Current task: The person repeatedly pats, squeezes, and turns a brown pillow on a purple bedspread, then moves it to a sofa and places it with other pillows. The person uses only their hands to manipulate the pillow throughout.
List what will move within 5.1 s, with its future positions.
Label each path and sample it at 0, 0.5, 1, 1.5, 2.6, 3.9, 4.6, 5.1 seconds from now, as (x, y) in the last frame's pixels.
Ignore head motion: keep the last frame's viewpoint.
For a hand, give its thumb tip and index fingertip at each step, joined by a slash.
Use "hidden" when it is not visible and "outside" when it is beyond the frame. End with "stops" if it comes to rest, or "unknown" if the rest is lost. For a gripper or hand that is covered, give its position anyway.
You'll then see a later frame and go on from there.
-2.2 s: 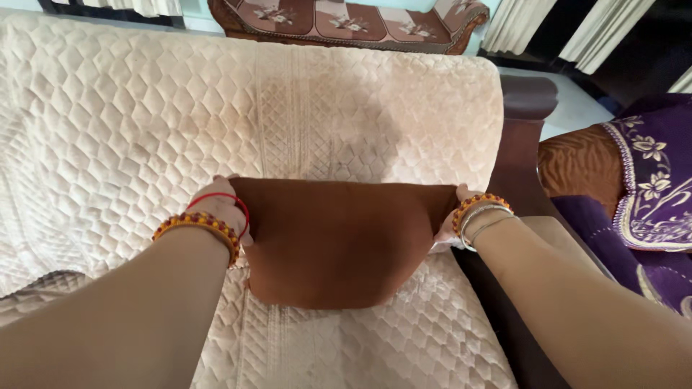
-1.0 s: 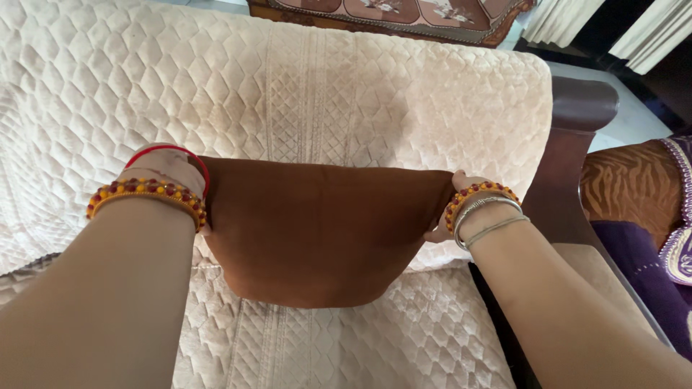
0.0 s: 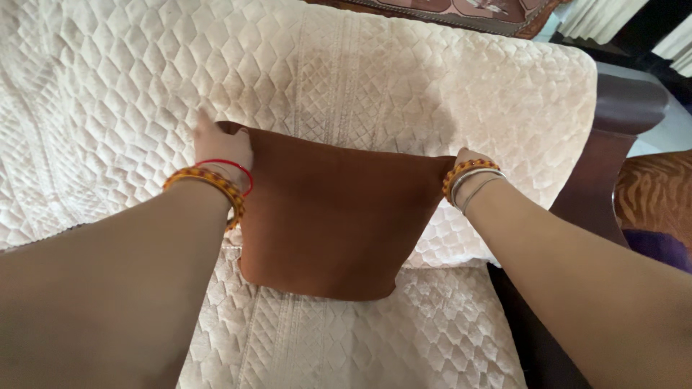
brown pillow: (330, 214) (324, 205) (361, 228) (361, 228) hidden hidden hidden hidden
left hand: (243, 130)/(213, 113) (274, 177)/(269, 125) (346, 200)/(332, 140) (655, 283)/(678, 215) unknown
right hand: (446, 160)/(465, 145) (383, 179)/(410, 139) (463, 210)/(488, 169) outside unknown

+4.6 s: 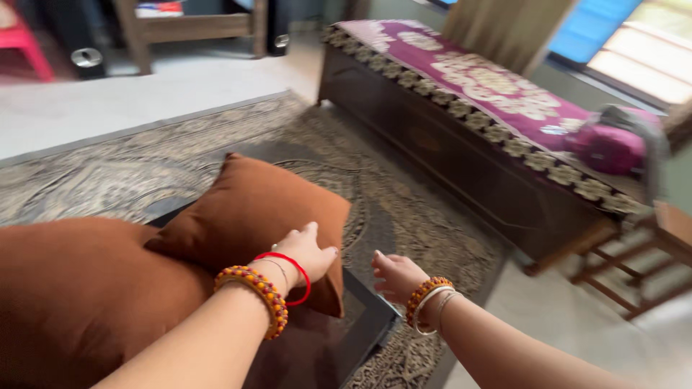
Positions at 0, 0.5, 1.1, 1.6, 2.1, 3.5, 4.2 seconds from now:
brown pillow: (263, 221) (263, 221) (257, 218) (285, 211) (323, 281) (305, 280) (305, 280)
left hand: (334, 251)/(310, 224) (291, 278)/(265, 263) (289, 281)/(258, 259) (292, 244)/(226, 187) (276, 302)/(237, 233) (288, 270)/(246, 237) (280, 303)/(230, 254)
right hand: (376, 253)/(374, 264) (309, 290)/(324, 298) (332, 267)/(332, 269) (356, 144)/(343, 153) (429, 175)/(423, 177) (343, 123)/(374, 75) (278, 184)/(283, 148)

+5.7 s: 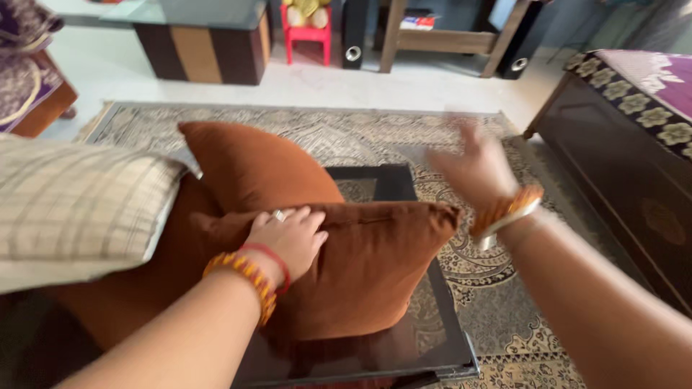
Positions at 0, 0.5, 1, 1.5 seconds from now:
brown pillow: (341, 265) (323, 288) (313, 285) (344, 275)
left hand: (320, 238)/(313, 219) (281, 252)/(269, 227) (256, 261)/(235, 224) (234, 193)/(246, 211)
right hand: (429, 154)/(448, 122) (334, 254)/(337, 216) (323, 283)/(317, 235) (256, 257)/(269, 227)

